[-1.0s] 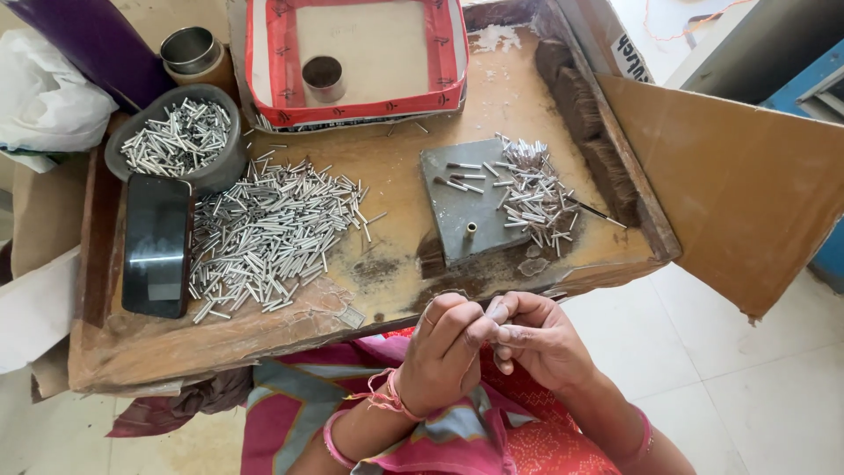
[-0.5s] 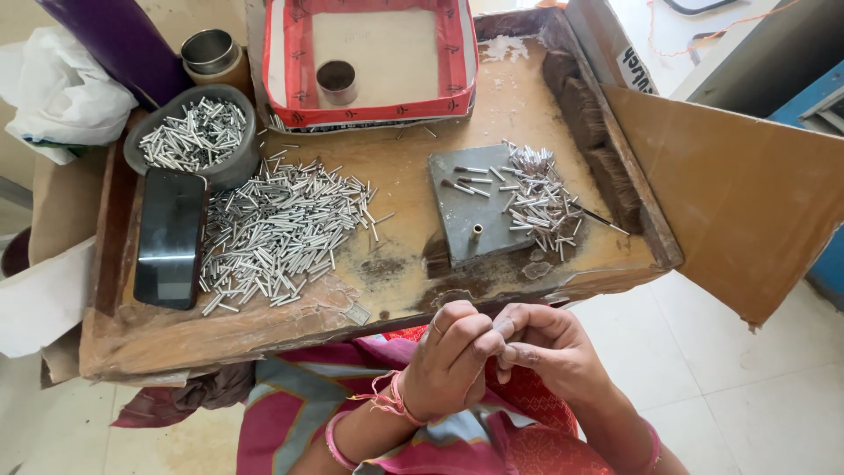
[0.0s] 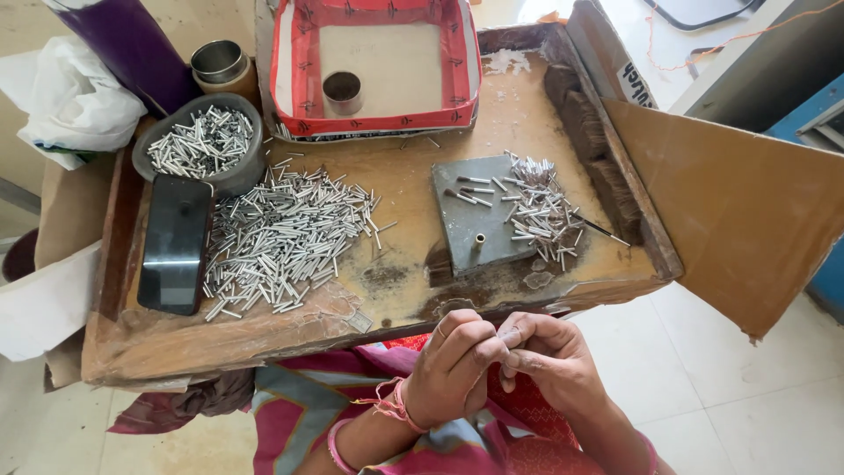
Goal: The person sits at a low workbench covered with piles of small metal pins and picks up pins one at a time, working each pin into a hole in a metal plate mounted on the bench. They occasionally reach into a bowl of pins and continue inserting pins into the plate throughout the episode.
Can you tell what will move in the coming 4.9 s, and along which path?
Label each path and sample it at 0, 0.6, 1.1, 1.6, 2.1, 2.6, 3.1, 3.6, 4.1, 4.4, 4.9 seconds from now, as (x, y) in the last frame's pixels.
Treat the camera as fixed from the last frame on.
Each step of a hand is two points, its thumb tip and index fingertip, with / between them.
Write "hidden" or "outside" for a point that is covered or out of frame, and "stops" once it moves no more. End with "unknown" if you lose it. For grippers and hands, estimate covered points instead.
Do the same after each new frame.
left hand: (492, 361)/(504, 341) (475, 321)/(483, 310) (476, 322)/(486, 305) (489, 337)/(499, 324) (502, 363)/(515, 352) (505, 351)/(522, 342) (497, 317)/(509, 304) (499, 316)/(512, 299) (498, 339)/(513, 317) (492, 352)/(499, 325) (491, 341)/(496, 332)
right hand: (514, 355)/(510, 346) (504, 332)/(501, 322) (499, 335)/(494, 330) (511, 342)/(504, 336) (525, 363)/(520, 358) (525, 351)/(520, 346) (512, 330)/(507, 328) (516, 329)/(510, 327) (522, 335)/(518, 332) (519, 343)/(507, 330) (519, 342)/(517, 335)

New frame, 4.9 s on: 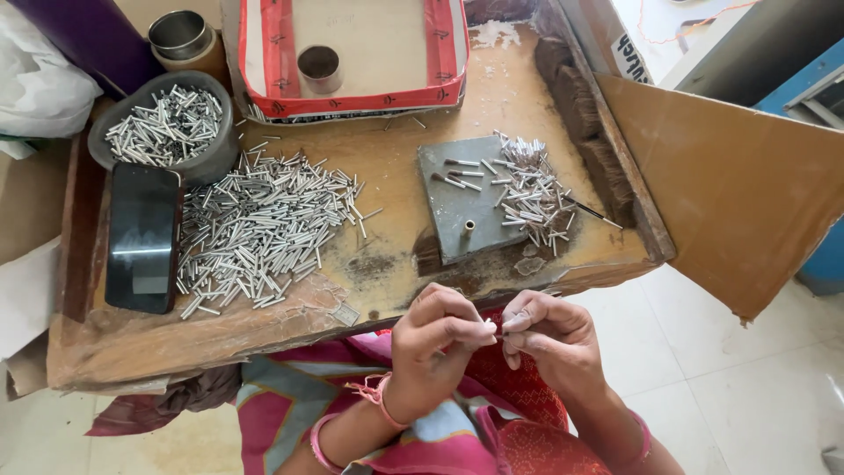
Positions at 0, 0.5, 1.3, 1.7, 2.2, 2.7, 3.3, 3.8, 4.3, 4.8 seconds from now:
left hand: (486, 339)/(492, 332) (487, 337)/(471, 333) (489, 336)/(473, 336) (486, 333)/(471, 331) (497, 335)/(482, 335) (500, 335)/(486, 334) (502, 347)/(488, 348) (499, 353)/(484, 354) (496, 335)/(483, 333) (501, 334)/(490, 328)

